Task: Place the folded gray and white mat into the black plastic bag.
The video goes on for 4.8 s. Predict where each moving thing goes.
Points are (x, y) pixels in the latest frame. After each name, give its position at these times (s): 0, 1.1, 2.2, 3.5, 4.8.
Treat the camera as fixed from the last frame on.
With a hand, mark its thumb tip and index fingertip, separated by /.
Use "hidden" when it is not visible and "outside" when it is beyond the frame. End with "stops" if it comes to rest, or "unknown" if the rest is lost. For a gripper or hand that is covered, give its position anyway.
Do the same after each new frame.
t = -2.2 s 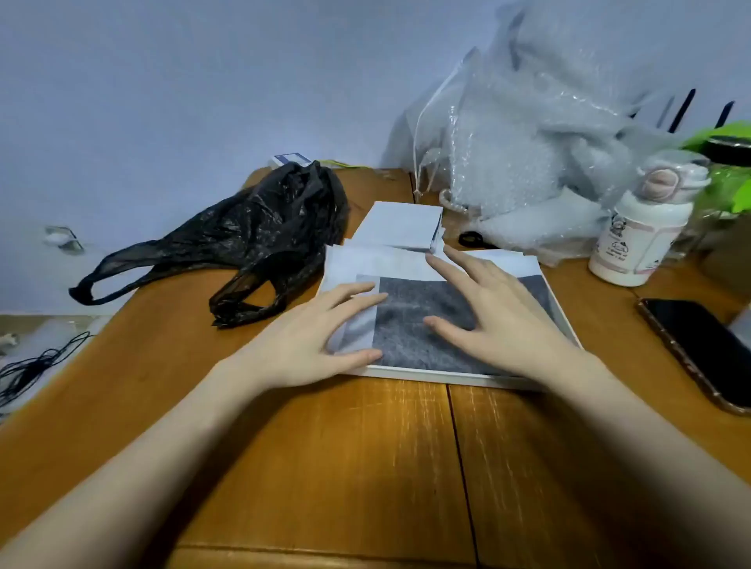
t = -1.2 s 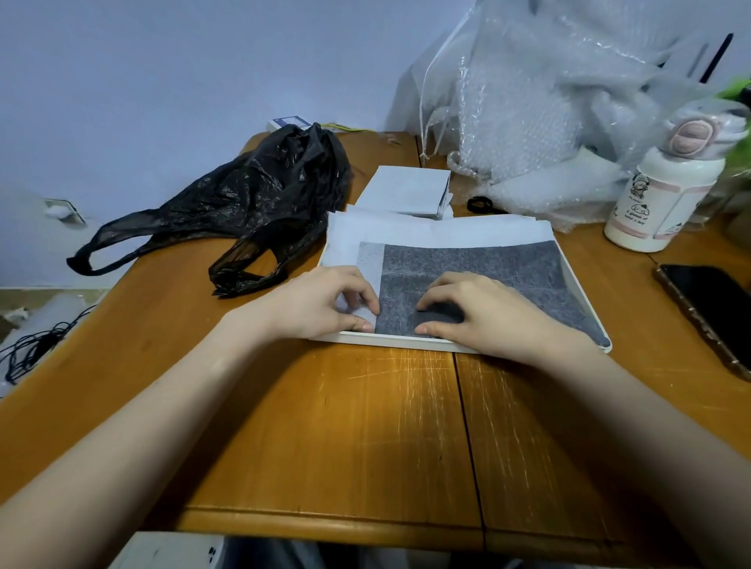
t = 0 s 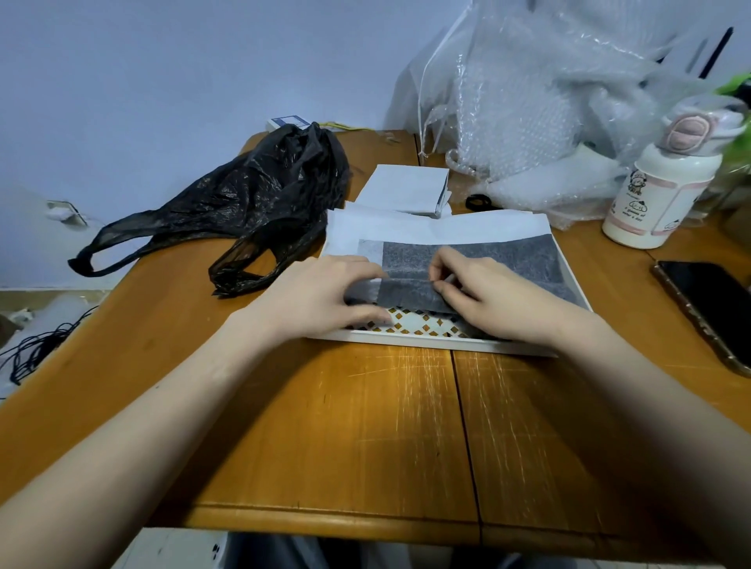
gray and white mat: (422, 264) (514, 138) (457, 211) (482, 213) (456, 227)
left hand: (396, 310)/(390, 277) (404, 166)/(330, 110) (366, 184)/(350, 186) (419, 189)/(390, 118) (393, 153)/(390, 154)
right hand: (434, 283)/(430, 286) (570, 158)/(562, 137) (521, 191)/(533, 189) (511, 157)/(532, 106) (486, 195)/(503, 200)

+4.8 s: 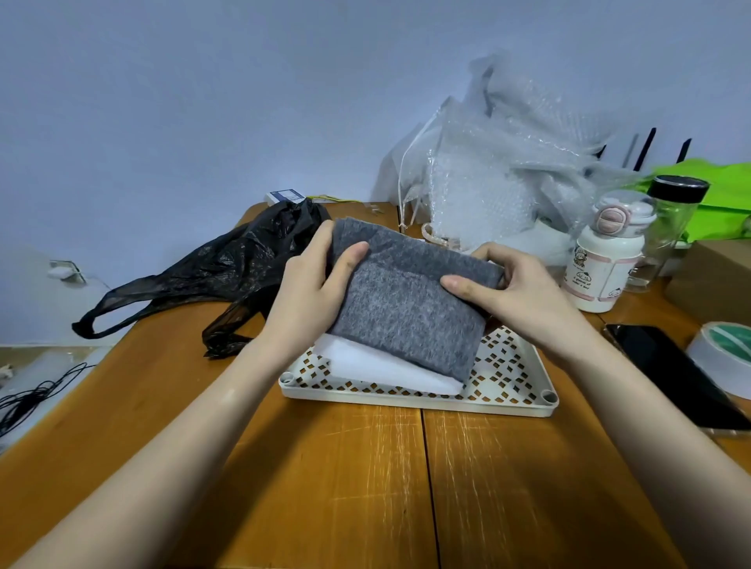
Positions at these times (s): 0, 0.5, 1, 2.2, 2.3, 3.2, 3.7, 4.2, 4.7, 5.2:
gray and white mat: (405, 307) (413, 270) (407, 276) (410, 303) (407, 316) (375, 299) (346, 305) (285, 315) (303, 268) (397, 240)
black plastic bag: (246, 260) (246, 260) (246, 260) (246, 260) (246, 260) (246, 260) (246, 260) (215, 260) (150, 283) (294, 266)
left hand: (363, 243)/(361, 241) (383, 237)/(351, 217) (391, 280)/(393, 250) (330, 256)/(371, 224) (347, 226)/(376, 211) (375, 265)/(371, 243) (252, 285)/(246, 264) (232, 319)/(234, 298) (256, 286)/(265, 246) (272, 245)/(276, 191)
right hand: (437, 277)/(454, 279) (433, 278)/(429, 261) (440, 280)/(430, 249) (431, 300)/(448, 249) (427, 309)/(439, 253) (389, 252)/(387, 260) (346, 255)/(343, 265) (275, 264)/(280, 290) (294, 224)/(283, 230) (388, 179)/(380, 189)

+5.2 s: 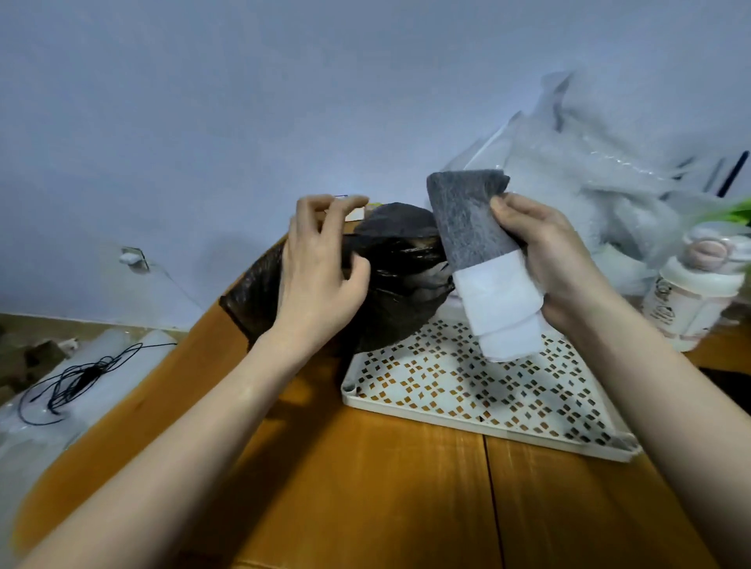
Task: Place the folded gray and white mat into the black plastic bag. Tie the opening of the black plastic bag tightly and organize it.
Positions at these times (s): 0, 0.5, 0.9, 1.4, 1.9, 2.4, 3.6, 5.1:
gray and white mat: (486, 263) (599, 266) (532, 235) (434, 243) (407, 247) (398, 233) (483, 321) (448, 333)
black plastic bag: (381, 282) (433, 308) (453, 344) (440, 364) (406, 344) (408, 335) (491, 358) (456, 358)
left hand: (355, 257)/(364, 204) (398, 240)/(411, 230) (416, 232)/(457, 213) (438, 244)/(436, 206) (404, 251)/(409, 211) (393, 243)/(376, 169) (453, 323)/(471, 316) (451, 316)/(451, 273)
right hand: (482, 201)/(474, 210) (612, 199)/(612, 215) (580, 189)/(581, 175) (454, 262)/(485, 197) (468, 279)/(454, 286) (459, 276)/(458, 279) (562, 295)/(540, 287) (472, 345)/(480, 319)

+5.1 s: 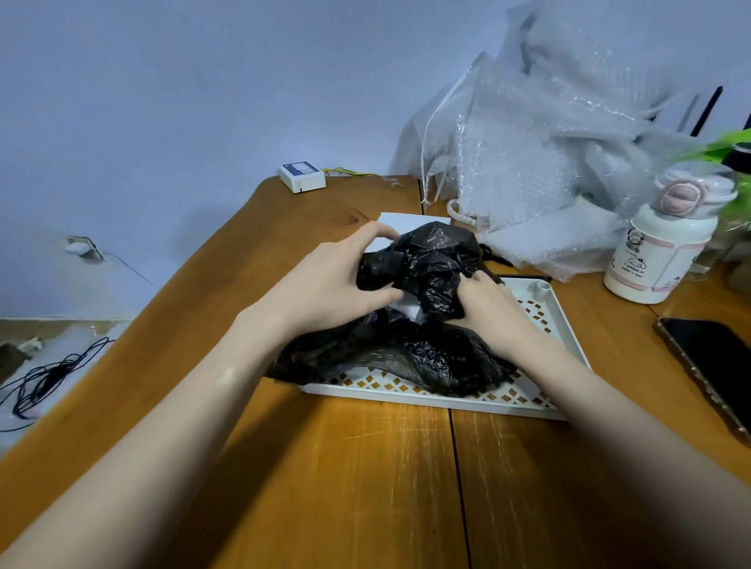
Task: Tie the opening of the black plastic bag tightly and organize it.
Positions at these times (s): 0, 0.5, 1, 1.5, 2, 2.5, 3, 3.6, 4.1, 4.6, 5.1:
black plastic bag: (413, 334) (463, 320) (456, 315) (453, 315) (442, 343) (461, 316) (442, 333) (455, 324) (452, 325) (462, 352) (455, 348)
left hand: (404, 288)/(403, 240) (449, 318)/(458, 298) (456, 260)/(476, 274) (434, 246)/(406, 284) (451, 211)/(440, 261) (413, 294)/(459, 222) (450, 302)/(446, 216) (417, 301)/(415, 262) (414, 217)/(411, 202) (501, 286)/(501, 280) (501, 262)/(505, 249)
right hand: (437, 316)/(445, 287) (462, 254)/(454, 251) (491, 236)/(518, 207) (522, 251)/(543, 205) (416, 291)/(444, 214) (498, 210)/(492, 258) (452, 263)/(449, 210) (534, 263)/(532, 225) (514, 289)/(509, 250) (469, 273)/(453, 263) (467, 317)/(455, 289)

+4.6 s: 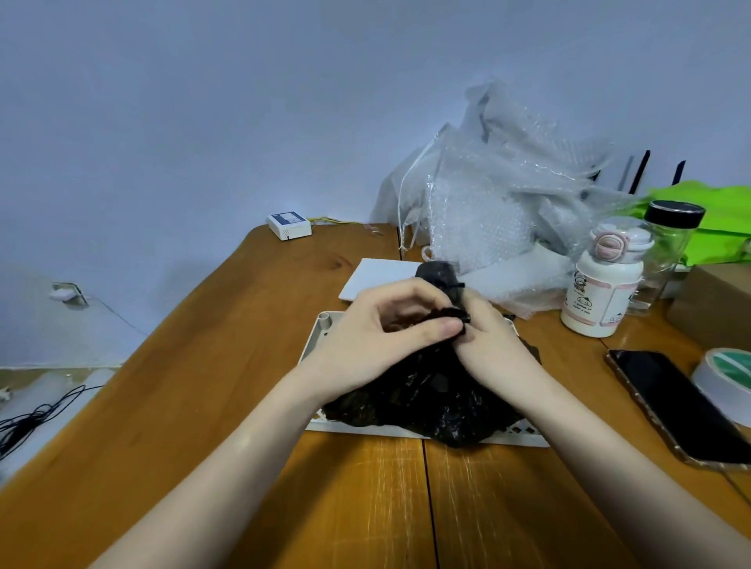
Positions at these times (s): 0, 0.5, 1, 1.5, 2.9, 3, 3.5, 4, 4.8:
black plastic bag: (425, 381) (416, 377) (415, 388) (429, 370) (426, 363) (428, 362) (423, 361) (424, 354) (431, 353)
left hand: (452, 324)/(451, 319) (451, 304)/(452, 294) (471, 310)/(460, 303) (461, 328)/(437, 245) (417, 282)/(429, 324) (424, 282)/(433, 328) (423, 271)/(432, 321) (407, 255)/(404, 267) (338, 245)/(338, 258)
right hand: (431, 313)/(418, 305) (426, 350)/(414, 327) (385, 336)/(387, 305) (444, 259)/(401, 296) (468, 315)/(431, 283) (466, 304)/(439, 277) (466, 314)/(436, 274) (439, 265)/(420, 263) (520, 236)/(515, 261)

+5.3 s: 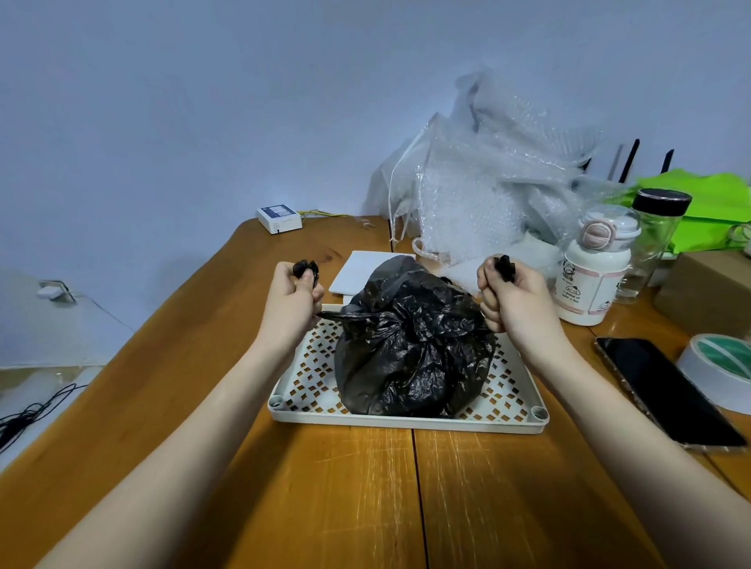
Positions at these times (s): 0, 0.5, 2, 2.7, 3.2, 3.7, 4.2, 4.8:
black plastic bag: (414, 343) (410, 344) (437, 342) (395, 354) (393, 368) (395, 371) stops
left hand: (307, 269)/(312, 275) (293, 277)/(296, 284) (378, 331)/(365, 299) (374, 285)/(377, 234) (407, 356)/(404, 306) (407, 365)/(402, 318) (402, 372)/(401, 328) (400, 372)/(399, 332)
right hand: (482, 257)/(481, 284) (476, 270)/(474, 295) (485, 320)/(478, 285) (462, 329)/(458, 313) (454, 335)/(439, 314) (453, 340)/(438, 324) (449, 351)/(439, 336) (452, 366)/(439, 352)

